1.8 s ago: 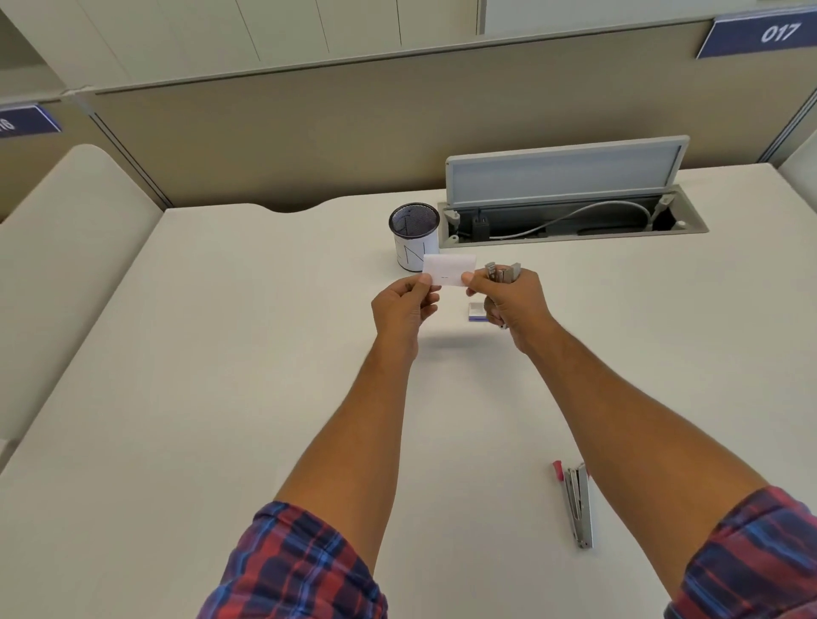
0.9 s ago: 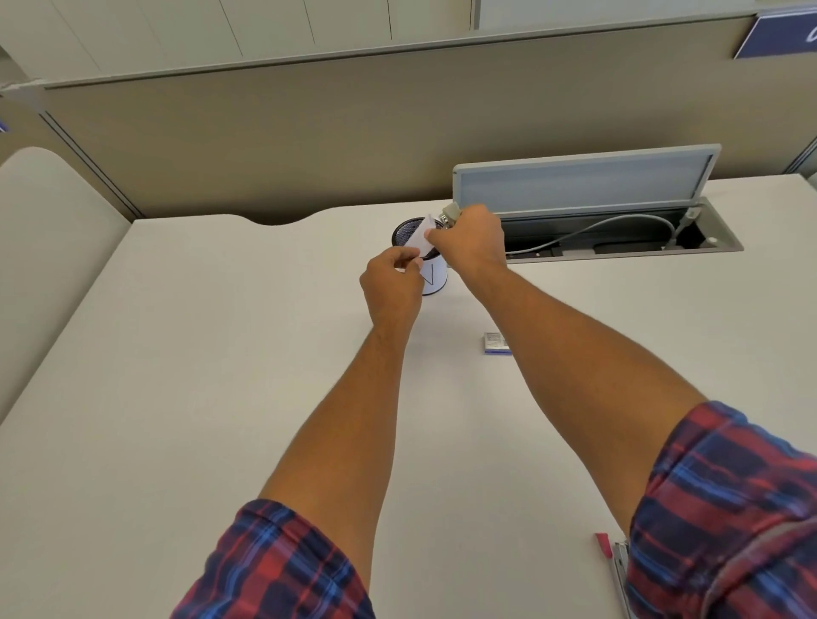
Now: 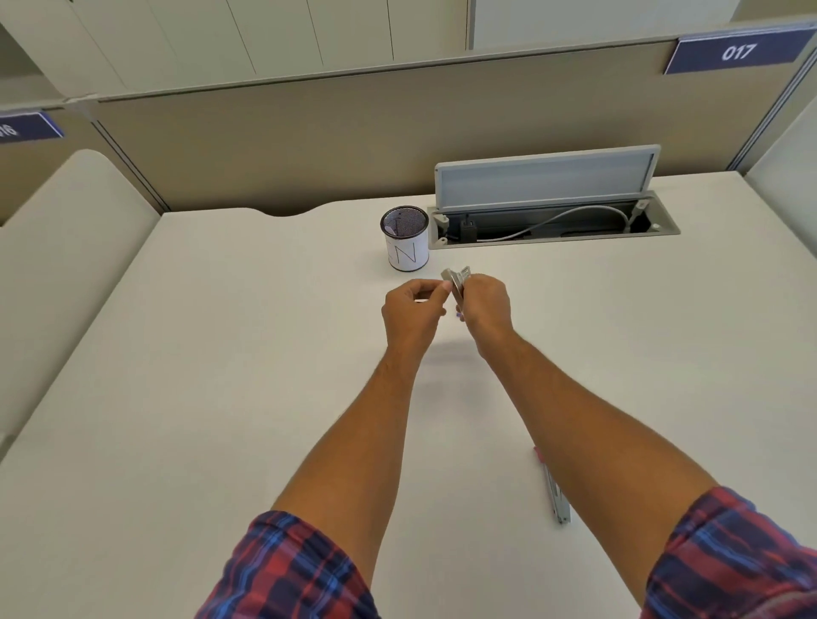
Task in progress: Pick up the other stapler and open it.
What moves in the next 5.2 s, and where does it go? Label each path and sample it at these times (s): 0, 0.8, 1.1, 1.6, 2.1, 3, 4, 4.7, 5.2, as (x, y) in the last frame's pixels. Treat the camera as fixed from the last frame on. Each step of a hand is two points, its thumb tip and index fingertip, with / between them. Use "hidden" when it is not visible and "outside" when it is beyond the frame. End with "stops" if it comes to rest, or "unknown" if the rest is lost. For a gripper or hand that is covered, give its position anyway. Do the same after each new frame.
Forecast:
grey metal stapler: (458, 288) (469, 429) (474, 451) (473, 471) stops
pink-tipped metal stapler: (555, 491) (555, 491) (555, 491) (555, 491) (555, 491) (562, 495) (537, 372) (518, 338) (478, 338)
left hand: (448, 283)/(444, 289) (459, 400)/(465, 403) (466, 420)/(466, 427) (465, 445)/(450, 448) (506, 416)/(491, 422) (578, 465)/(564, 462) (534, 363)/(543, 380) (460, 343)/(474, 345) (462, 325)/(465, 325)
right hand: (466, 277)/(453, 296) (490, 413)/(492, 423) (496, 431)/(498, 435) (492, 451)/(494, 458) (507, 428)/(525, 429) (576, 474)/(593, 469) (539, 356)/(538, 365) (590, 337)/(562, 332) (536, 362)/(527, 362)

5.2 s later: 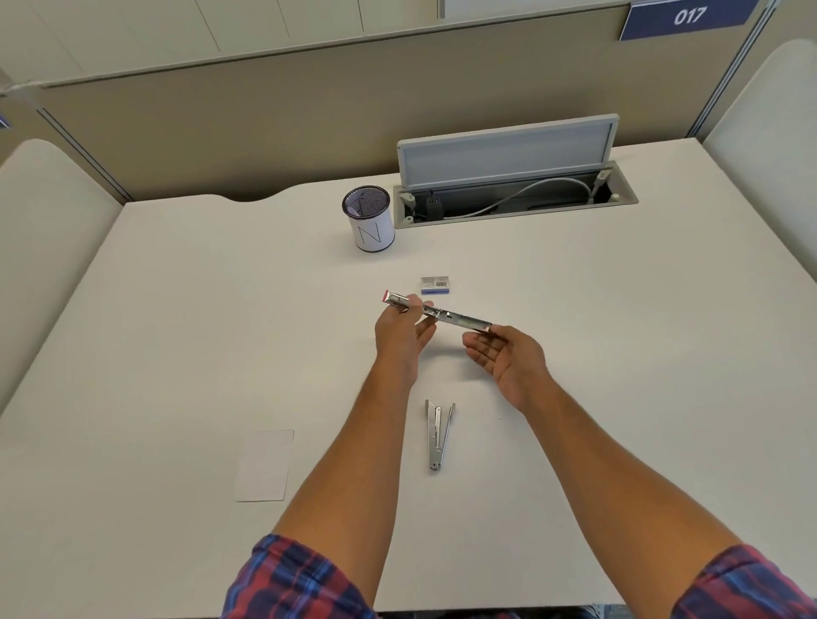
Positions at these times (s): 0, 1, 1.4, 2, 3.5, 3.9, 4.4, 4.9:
pink-tipped metal stapler: (438, 313) (457, 325) (456, 324) (462, 322) (435, 320) (438, 328) stops
left hand: (420, 300)/(423, 300) (454, 337)/(478, 312) (458, 332)/(471, 315) (463, 322)/(453, 327) (412, 338)/(427, 313) (419, 337)/(426, 327) stops
right hand: (491, 332)/(482, 333) (481, 316)/(467, 317) (478, 314)/(465, 315) (479, 322)/(468, 318) (467, 332)/(465, 326) (460, 336)/(459, 321) (476, 329)/(468, 323) (473, 331)/(471, 325)

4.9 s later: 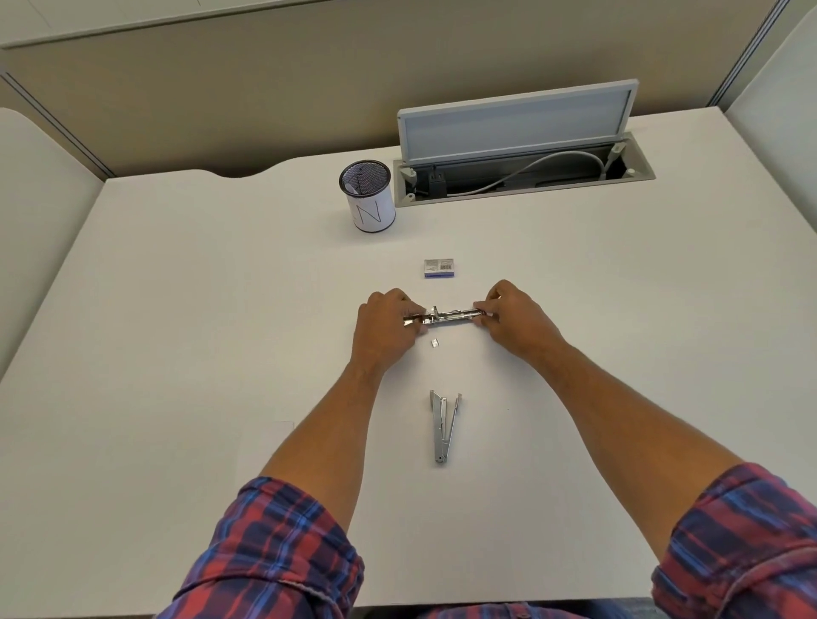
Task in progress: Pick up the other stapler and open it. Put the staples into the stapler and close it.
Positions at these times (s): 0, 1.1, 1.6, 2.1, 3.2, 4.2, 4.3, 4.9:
short strip of staples: (434, 342) (436, 339) (430, 276) (396, 205) (363, 183) hidden hidden hidden
left hand: (425, 326)/(425, 311) (427, 346)/(433, 346) (421, 284)/(428, 283) (393, 208)/(394, 207) (358, 188)/(358, 184) (417, 228)/(415, 224) (430, 245)/(425, 235) (441, 275)/(440, 257)
right hand: (479, 317)/(477, 310) (446, 344)/(440, 346) (434, 275)/(431, 280) (400, 203)/(398, 200) (364, 174)/(363, 172) (420, 207)/(419, 202) (432, 222)/(431, 217) (452, 271)/(455, 259)

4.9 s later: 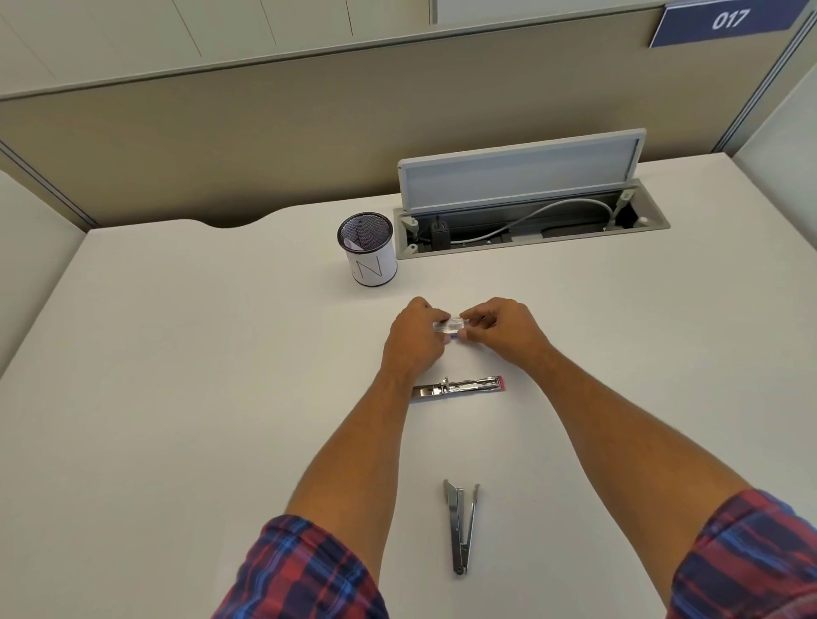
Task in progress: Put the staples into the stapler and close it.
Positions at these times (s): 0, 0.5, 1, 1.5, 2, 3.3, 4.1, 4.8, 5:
small blue and white staple box: (451, 327) (449, 327) (451, 327) (447, 327) (446, 327) (445, 327) (451, 328) (446, 315) (446, 311)
left hand: (449, 337)/(448, 317) (442, 336)/(445, 315) (440, 338)/(441, 314) (441, 336)/(441, 314) (441, 335)/(440, 313) (439, 335)/(441, 313) (440, 335)/(441, 312) (439, 323)/(433, 307) (440, 318)/(432, 302)
right hand: (462, 333)/(464, 319) (464, 336)/(463, 320) (484, 324)/(475, 317) (470, 323)/(463, 323) (467, 322)/(470, 325) (462, 323)/(471, 321) (474, 327)/(478, 333) (466, 317)/(465, 325) (466, 310)/(463, 318)

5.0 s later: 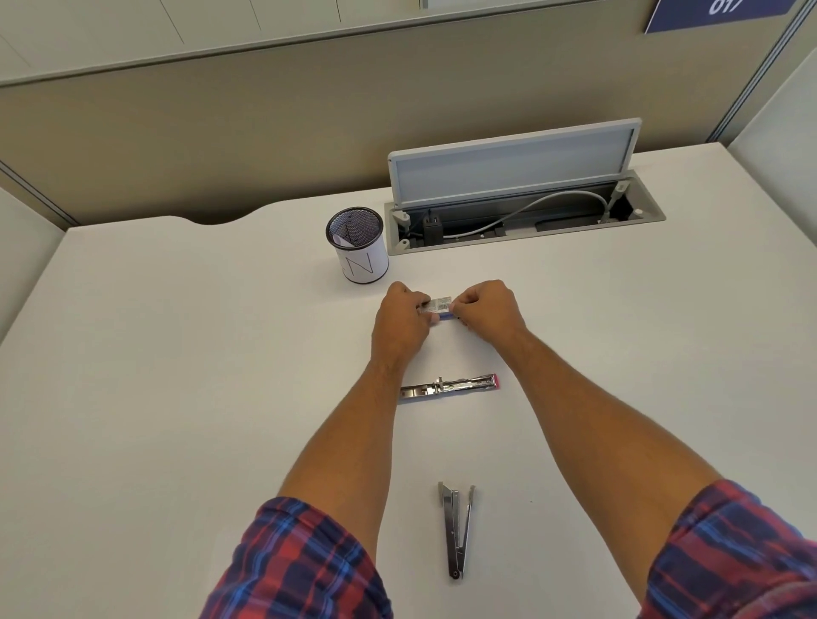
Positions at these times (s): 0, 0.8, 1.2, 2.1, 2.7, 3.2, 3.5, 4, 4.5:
pink-tipped metal stapler: (443, 387) (443, 387) (445, 388) (454, 385) (455, 372) (451, 372) (450, 372) (451, 367) (456, 358)
left hand: (433, 314)/(425, 299) (423, 325)/(421, 320) (408, 388)/(412, 367) (425, 401)/(429, 388) (407, 401)/(442, 361) (421, 399)/(441, 378) (417, 399)/(440, 378) (417, 395)/(442, 366) (419, 382)/(439, 354)
right hand: (460, 306)/(457, 315) (468, 322)/(469, 321) (475, 375)/(469, 368) (494, 411)/(488, 399) (479, 380)/(479, 369) (463, 381)/(463, 371) (458, 383)/(458, 373) (463, 381)/(455, 371) (486, 371)/(488, 341)

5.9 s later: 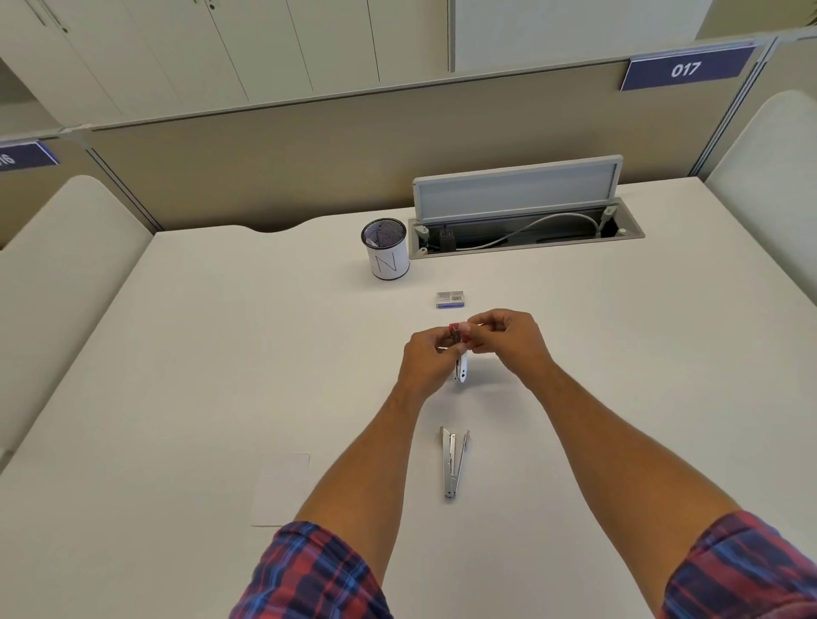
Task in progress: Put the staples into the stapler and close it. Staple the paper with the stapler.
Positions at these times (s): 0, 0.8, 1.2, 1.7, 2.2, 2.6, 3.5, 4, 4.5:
pink-tipped metal stapler: (461, 355) (465, 358) (458, 362) (397, 369) (335, 431) (317, 452) (393, 353) (424, 373) (447, 339)
white paper slip: (281, 489) (281, 489) (281, 489) (281, 489) (281, 489) (278, 477) (373, 396) (398, 373) (403, 363)
left hand: (464, 346)/(465, 334) (458, 352)/(468, 344) (443, 354)/(445, 354) (357, 387)/(360, 387) (296, 479)/(269, 452) (290, 479)/(261, 456) (368, 402)/(369, 407) (396, 381)/(400, 371) (399, 366)/(397, 363)
right hand: (462, 327)/(469, 328) (449, 331)/(465, 340) (432, 336)/(445, 341) (373, 385)/(393, 369) (321, 453)/(338, 436) (313, 470)/(322, 455) (389, 365)/(392, 359) (426, 375)/(421, 371) (426, 348)/(432, 339)

